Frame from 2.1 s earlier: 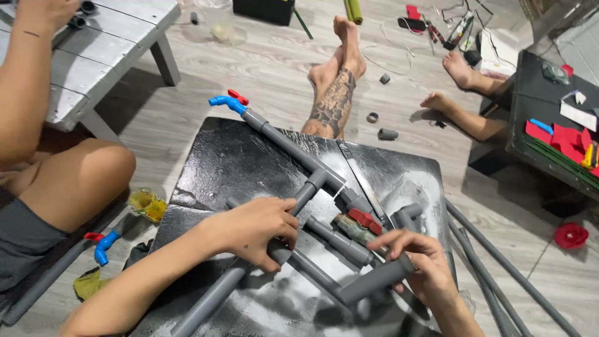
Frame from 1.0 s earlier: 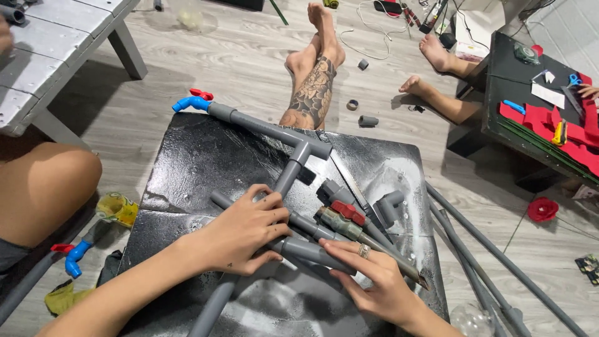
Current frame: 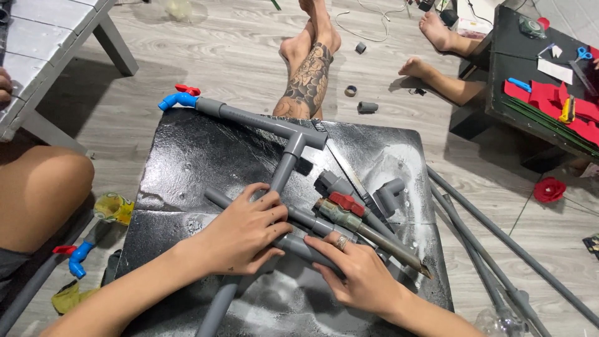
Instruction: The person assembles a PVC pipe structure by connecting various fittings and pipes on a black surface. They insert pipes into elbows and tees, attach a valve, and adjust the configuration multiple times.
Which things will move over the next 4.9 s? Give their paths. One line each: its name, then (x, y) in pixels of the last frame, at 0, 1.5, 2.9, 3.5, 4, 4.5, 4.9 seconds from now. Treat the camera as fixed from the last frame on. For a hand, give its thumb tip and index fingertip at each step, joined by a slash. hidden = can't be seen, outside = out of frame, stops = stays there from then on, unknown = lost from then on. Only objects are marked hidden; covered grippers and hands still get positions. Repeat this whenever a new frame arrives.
grey PVC pipe assembly with blue tap: (285, 165) (283, 170) (254, 157) (252, 156) (265, 159) stops
short grey PVC pipe: (304, 250) (309, 257) (298, 230) (299, 226) (297, 235) (294, 232) (293, 231)
grey PVC pipe with reducer coupling: (326, 229) (329, 232) (372, 219) (371, 231) (358, 253) (342, 250) (333, 247)
left hand: (277, 250)/(286, 226) (296, 269)/(298, 243) (288, 236)/(283, 223) (285, 230)/(281, 216) (289, 242)/(286, 225) (285, 239)/(279, 221) (290, 239)/(286, 221)
right hand: (322, 267)/(308, 237) (346, 236)/(347, 234) (375, 234)/(369, 216) (377, 240)/(383, 237) (371, 271)/(340, 232) (340, 262)/(327, 225) (331, 254)/(325, 220)

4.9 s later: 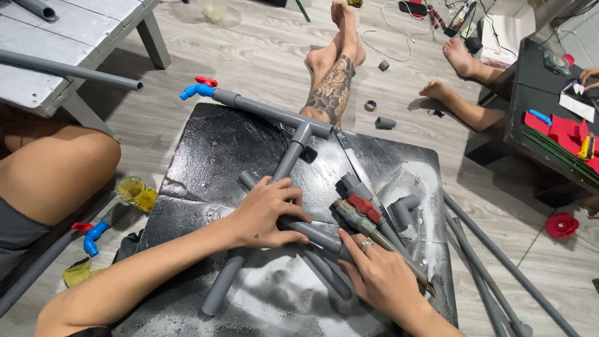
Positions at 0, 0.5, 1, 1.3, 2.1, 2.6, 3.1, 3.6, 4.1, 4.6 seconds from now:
grey PVC pipe assembly with blue tap: (290, 157) (291, 158) (290, 157) (295, 160) (304, 167) (302, 166) (294, 164) stops
short grey PVC pipe: (311, 234) (314, 234) (311, 234) (316, 237) (316, 249) (315, 247) (310, 244) (313, 245) stops
grey PVC pipe with reducer coupling: (348, 255) (349, 254) (347, 253) (351, 258) (372, 287) (371, 281) (370, 275) (372, 277) (373, 275) (373, 271)
old pipe with red-handled valve: (360, 217) (360, 217) (360, 217) (360, 217) (367, 220) (452, 282) (452, 311) (450, 314) (447, 304) (443, 305)
left hand: (307, 241)/(305, 224) (306, 240)/(298, 223) (306, 241)/(296, 224) (309, 242)/(303, 226) (310, 256)/(298, 233) (308, 252)/(300, 231) stops
right hand: (345, 261)/(343, 227) (344, 260)/(342, 225) (336, 259)/(340, 226) (341, 263)/(342, 232) (374, 243)/(394, 195) (448, 300)/(461, 279) (442, 324)/(450, 306) (435, 330)/(444, 309) (426, 323)/(443, 306) (424, 316)/(437, 300)

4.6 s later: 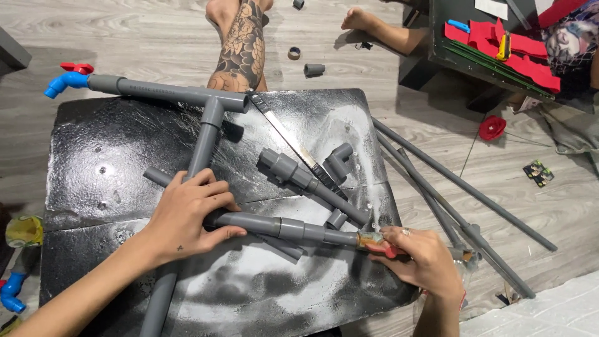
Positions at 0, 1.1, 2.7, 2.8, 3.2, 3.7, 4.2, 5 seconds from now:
grey PVC pipe assembly with blue tap: (206, 146) (201, 144) outside outside outside outside (246, 34) (229, 32)
short grey PVC pipe: (251, 223) (251, 220) (325, 55) (331, 63) (324, 73) (319, 103) (312, 120) (309, 127)
grey PVC pipe with reducer coupling: (316, 234) (317, 229) (424, 47) (409, 61) (400, 79) (408, 121) (386, 129) (390, 136)
old pipe with red-handled valve: (387, 246) (382, 239) (532, 34) (490, 58) (480, 84) (505, 139) (460, 136) (472, 148)
left hand: (246, 233)/(231, 214) (248, 230)/(230, 211) (327, 69)/(301, 39) (295, 43)/(284, 44) outside outside (287, 39)/(265, 18) (270, 42)/(247, 67)
right hand: (374, 260)/(383, 242) (372, 252)/(384, 239) (299, 91)/(286, 75) (300, 58)/(275, 56) (288, 53)/(266, 50) (282, 80)/(260, 75) (275, 101)/(245, 93) (260, 100)/(226, 89)

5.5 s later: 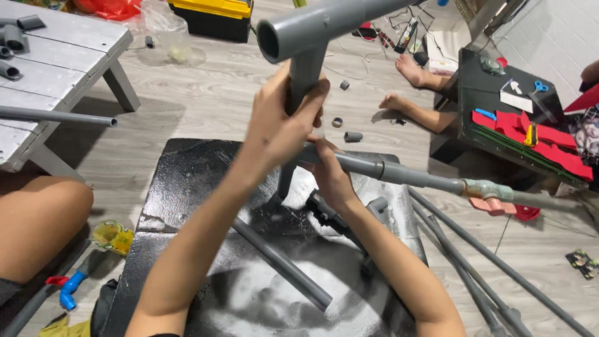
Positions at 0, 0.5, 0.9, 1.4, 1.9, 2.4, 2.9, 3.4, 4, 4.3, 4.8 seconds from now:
grey PVC pipe assembly with blue tap: (305, 73) (297, 67) (300, 65) (304, 62) (309, 67) (303, 71) (284, 78) (229, 58) (289, 186) (282, 204) (282, 219)
short grey PVC pipe: (356, 165) (353, 159) (355, 159) (353, 159) (356, 157) (355, 154) (349, 156) (342, 120) (361, 154) (346, 157) (363, 178)
grey PVC pipe with reducer coupling: (419, 179) (418, 172) (421, 173) (415, 173) (417, 163) (417, 160) (413, 160) (432, 88) (378, 101) (355, 101) (387, 116)
old pipe with red-handled valve: (489, 193) (492, 186) (492, 186) (486, 187) (478, 169) (480, 163) (482, 162) (568, 38) (401, 30) (364, 32) (419, 24)
left hand: (328, 91)/(323, 90) (323, 82)/(319, 97) (329, 87)/(318, 92) (327, 90)/(312, 103) (334, 93)/(314, 106) (325, 82)/(318, 109) (306, 77)/(313, 103) (261, 43)/(259, 97) (241, 180)/(253, 142) (243, 168)/(254, 174) (250, 194)/(257, 196)
right hand: (321, 146)/(300, 140) (315, 143)/(297, 132) (317, 144)/(298, 133) (317, 144)/(295, 133) (321, 143)/(290, 137) (320, 138)/(302, 135) (312, 143)/(292, 137) (290, 167)/(297, 162) (376, 214)/(377, 209) (374, 213)/(365, 202) (346, 222)/(358, 209)

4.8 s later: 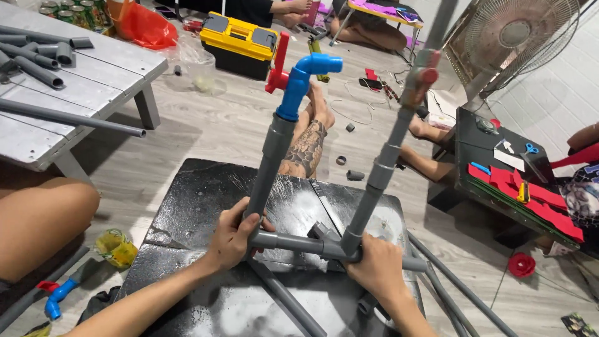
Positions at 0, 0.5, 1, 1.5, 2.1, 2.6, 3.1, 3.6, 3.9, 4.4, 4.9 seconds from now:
grey PVC pipe assembly with blue tap: (285, 242) (284, 242) (285, 240) (302, 236) (302, 236) (300, 232) (295, 231) (301, 236) (310, 240) (346, 219) (386, 106)
short grey PVC pipe: (365, 210) (368, 209) (363, 204) (377, 200) (362, 198) (357, 198) (354, 200) (367, 197) (357, 203) (371, 200) (369, 129)
grey PVC pipe with reducer coupling: (389, 154) (392, 150) (385, 147) (396, 147) (364, 153) (358, 157) (357, 159) (372, 149) (351, 161) (355, 151) (360, 109)
old pipe with red-handled valve: (420, 80) (421, 71) (406, 74) (420, 79) (366, 110) (358, 123) (358, 122) (379, 100) (347, 130) (345, 122) (350, 85)
left hand: (259, 216)/(265, 218) (259, 211)/(264, 217) (261, 209)/(268, 202) (254, 218)/(265, 189) (265, 222)/(269, 197) (274, 231)/(270, 192) (271, 230)/(267, 188) (276, 228)/(267, 185) (284, 243)/(285, 190) (329, 215)/(350, 159) (373, 178)/(371, 137)
right hand: (346, 252)/(358, 240) (353, 244)/(362, 247) (353, 248)/(360, 248) (362, 236)/(374, 239) (365, 247)/(370, 245) (364, 244)/(369, 247) (357, 246)/(363, 243) (352, 233)/(376, 205) (359, 242)/(365, 208) (375, 240)/(379, 200) (364, 158)/(377, 145)

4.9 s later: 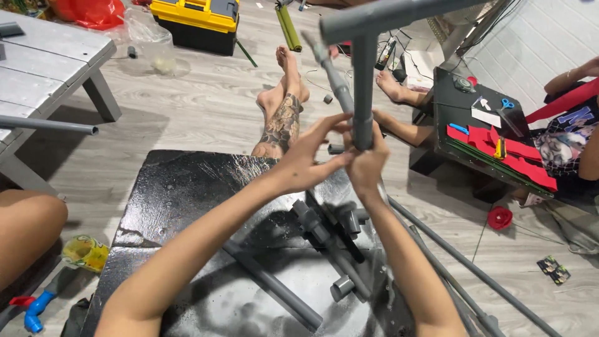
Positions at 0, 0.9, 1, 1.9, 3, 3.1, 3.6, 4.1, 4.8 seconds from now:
grey PVC pipe assembly with blue tap: (363, 75) (324, 73) (317, 75) (273, 82) (265, 76) (266, 77) (278, 84) (277, 84) (271, 79)
short grey PVC pipe: (346, 101) (334, 100) (328, 104) (312, 118) (309, 116) (309, 117) (315, 123) (314, 122) (313, 116)
grey PVC pipe with reducer coupling: (335, 80) (372, 94) (366, 98) (355, 124) (347, 121) (347, 121) (353, 131) (353, 128) (349, 118)
old pipe with red-handled valve: (322, 53) (400, 86) (397, 92) (392, 128) (397, 127) (396, 126) (394, 140) (394, 135) (392, 121)
left hand: (353, 153)/(349, 110) (304, 105)/(313, 79) (303, 107)/(310, 86) (282, 102)/(272, 78) (270, 101)/(256, 80) (273, 101)/(255, 84) (291, 107)/(290, 94) (281, 109)/(277, 81) (274, 108)/(273, 82)
right hand: (344, 133)/(357, 118) (349, 123)/(409, 83) (344, 132)/(389, 99) (325, 125)/(323, 112) (397, 124)/(406, 128) (390, 129)/(405, 128) (235, 199)/(271, 136) (243, 186)/(254, 132) (256, 176)/(261, 118)

